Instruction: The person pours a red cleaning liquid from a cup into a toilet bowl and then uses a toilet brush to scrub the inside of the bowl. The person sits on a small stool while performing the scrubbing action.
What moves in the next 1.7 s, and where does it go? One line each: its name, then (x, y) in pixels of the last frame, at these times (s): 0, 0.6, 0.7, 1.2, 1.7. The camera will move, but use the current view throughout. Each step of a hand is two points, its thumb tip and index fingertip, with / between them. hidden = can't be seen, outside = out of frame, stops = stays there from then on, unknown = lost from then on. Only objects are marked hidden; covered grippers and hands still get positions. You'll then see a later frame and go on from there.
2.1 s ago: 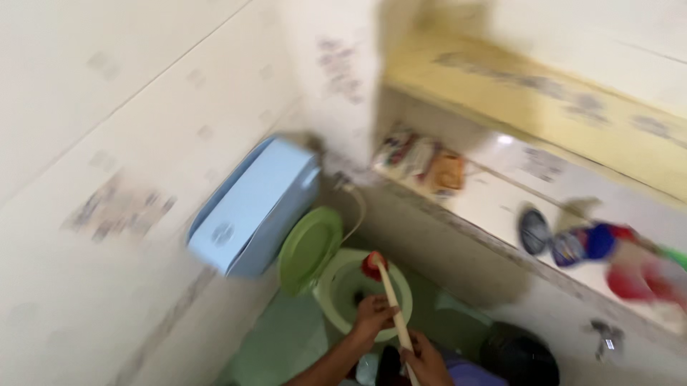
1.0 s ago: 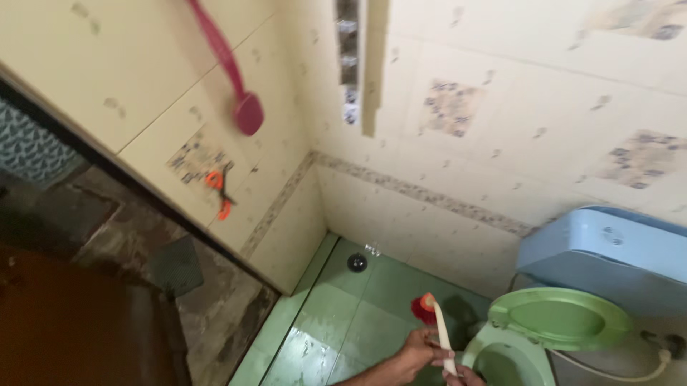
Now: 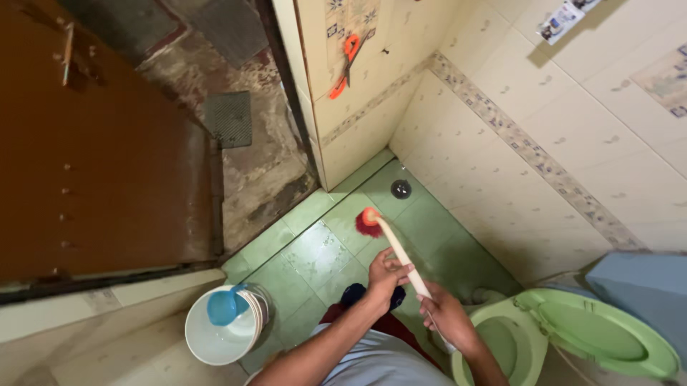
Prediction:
toilet brush with red bristles and cream handle: (411, 273) (404, 280) (402, 286) (392, 308) (387, 317)
left hand: (410, 266)/(400, 251) (395, 277)/(392, 271) (390, 281)/(386, 276) (384, 311)/(378, 292) (382, 322)/(376, 297)
right hand: (422, 298)/(420, 283) (435, 308)/(435, 294) (432, 313)/(430, 298) (418, 353)/(418, 334) (410, 360)/(410, 341)

